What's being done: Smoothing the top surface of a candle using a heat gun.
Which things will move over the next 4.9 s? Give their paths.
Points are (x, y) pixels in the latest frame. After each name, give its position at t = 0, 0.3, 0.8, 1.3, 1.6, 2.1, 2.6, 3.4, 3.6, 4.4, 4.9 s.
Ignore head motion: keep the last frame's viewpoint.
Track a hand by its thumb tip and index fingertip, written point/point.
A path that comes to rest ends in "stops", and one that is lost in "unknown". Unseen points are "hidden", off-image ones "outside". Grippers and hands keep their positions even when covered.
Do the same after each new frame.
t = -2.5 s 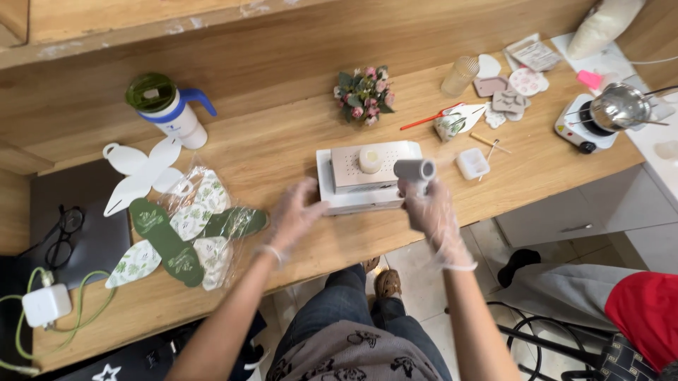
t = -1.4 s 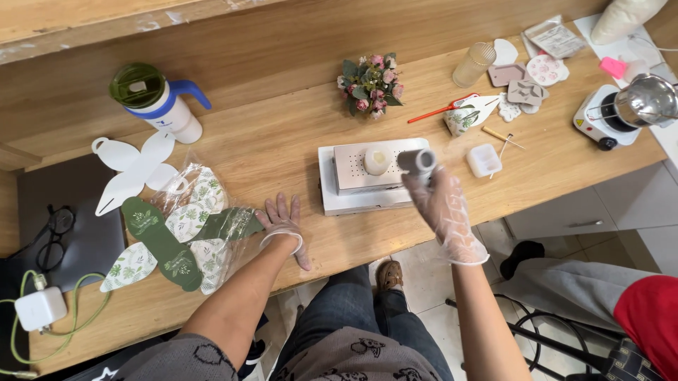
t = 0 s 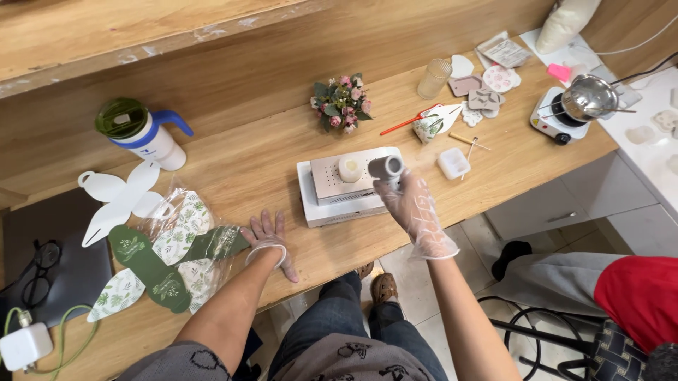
grey handheld heat gun: (388, 173) (380, 169) (380, 171) (380, 167) (376, 169) (385, 169) (364, 176) (397, 175) (391, 178) (348, 195) (352, 197)
right hand: (368, 185)/(384, 184) (365, 181)/(380, 177) (367, 182)/(380, 181) (360, 181)/(376, 179) (359, 183)/(373, 178) (371, 185)/(376, 189) (352, 190)/(363, 185) (378, 187)/(384, 190) (375, 192)/(377, 191) (330, 210)/(342, 195) (340, 209)/(347, 194)

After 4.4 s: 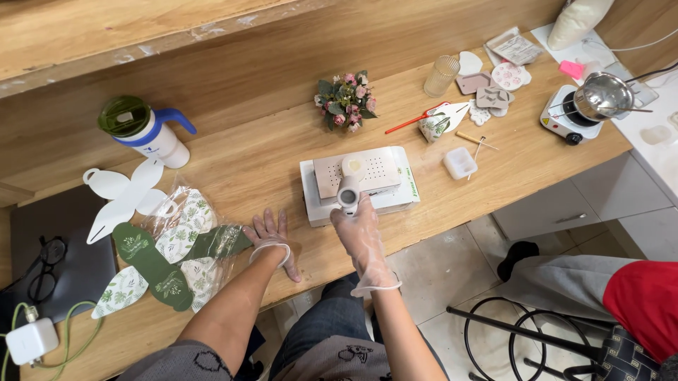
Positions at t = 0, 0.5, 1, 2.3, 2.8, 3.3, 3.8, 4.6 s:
grey handheld heat gun: (349, 197) (353, 199) (345, 201) (351, 198) (350, 198) (347, 200) (369, 192) (379, 193)
right hand: (331, 212)/(343, 197) (341, 211)/(348, 196) (335, 216)/(342, 198) (340, 212)/(348, 194) (337, 211)/(346, 196) (333, 211)/(344, 197) (350, 210)/(353, 197) (360, 211)/(363, 197)

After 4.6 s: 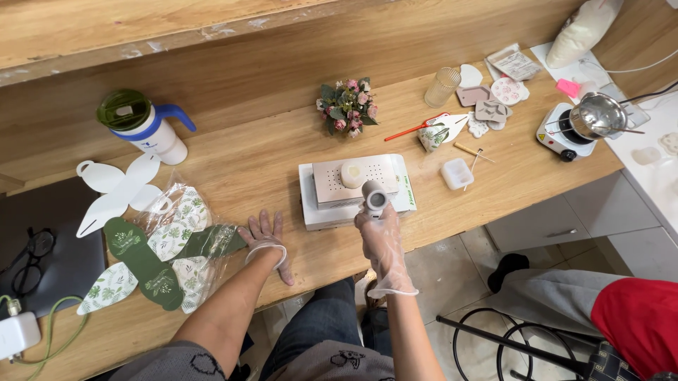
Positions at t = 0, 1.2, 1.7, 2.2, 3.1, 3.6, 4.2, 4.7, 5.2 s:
grey handheld heat gun: (375, 199) (388, 198) (372, 199) (367, 203) (372, 204) (386, 196) (386, 197) (356, 205) (377, 202)
right hand: (356, 216)/(359, 202) (363, 215)/(368, 202) (351, 213)/(354, 201) (350, 222)/(354, 209) (353, 220)/(357, 204) (366, 216)/(369, 201) (365, 216)/(369, 201) (341, 226)/(345, 210) (361, 220)/(363, 207)

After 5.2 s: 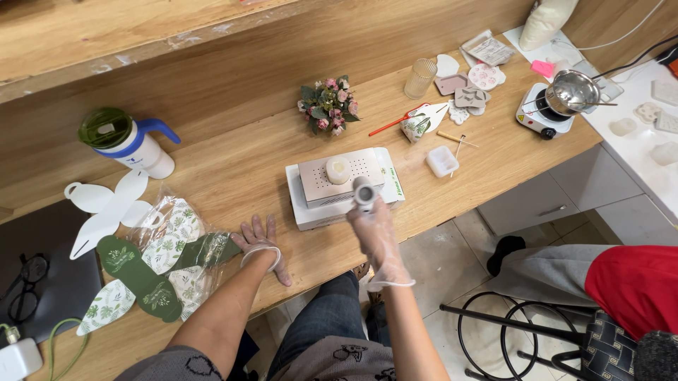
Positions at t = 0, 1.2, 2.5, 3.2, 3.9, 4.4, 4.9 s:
grey handheld heat gun: (363, 194) (360, 194) (354, 195) (359, 195) (356, 195) (349, 194) (314, 190)
left hand: (272, 255)/(270, 216) (275, 258)/(271, 216) (275, 257)/(271, 216) (273, 258)/(271, 217) (273, 258)/(271, 217) (282, 266)/(267, 215) (335, 186)/(327, 185)
right hand: (349, 212)/(350, 200) (343, 215)/(347, 198) (342, 217)/(345, 201) (345, 213)/(348, 199) (344, 213)/(346, 199) (333, 209)/(340, 198) (298, 198)/(318, 195)

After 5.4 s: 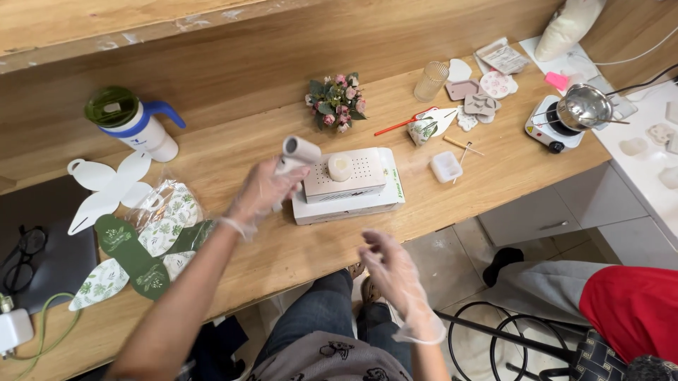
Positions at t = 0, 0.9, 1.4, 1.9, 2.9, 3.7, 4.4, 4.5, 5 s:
grey handheld heat gun: (298, 155) (311, 148) (303, 147) (303, 152) (324, 193) (386, 197) (378, 199) stops
left hand: (306, 173)/(308, 163) (310, 172)/(306, 162) (303, 173)/(296, 164) (300, 176)/(293, 169) (334, 224)/(322, 193) (349, 202)/(330, 157) (360, 194)/(343, 163) stops
right hand: (359, 250)/(361, 232) (401, 243)/(401, 232) (403, 246)/(402, 235) (399, 247)/(398, 236) (340, 241)/(349, 221) (376, 202)/(378, 208) (366, 203)/(370, 210) stops

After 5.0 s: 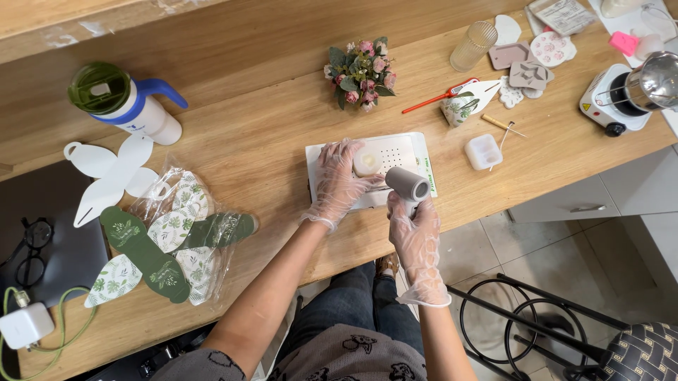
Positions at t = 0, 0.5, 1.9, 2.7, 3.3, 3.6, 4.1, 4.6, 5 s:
grey handheld heat gun: (407, 188) (409, 189) (405, 189) (402, 186) (399, 186) (405, 184) (411, 187) (430, 189) (426, 193)
left hand: (383, 181)/(364, 144) (369, 183)/(364, 139) (377, 184)/(358, 126) (372, 182)/(356, 126) (374, 178)/(358, 145) (374, 178)/(359, 147) (373, 177)/(361, 147) (379, 191)/(371, 139) (382, 191)/(372, 142)
right hand: (392, 193)/(395, 201) (394, 193)/(396, 201) (393, 193)/(396, 198) (390, 188)/(395, 194) (385, 191)/(396, 189) (390, 192)/(400, 188) (396, 194)/(406, 192) (409, 197)/(416, 204) (407, 199)/(412, 204)

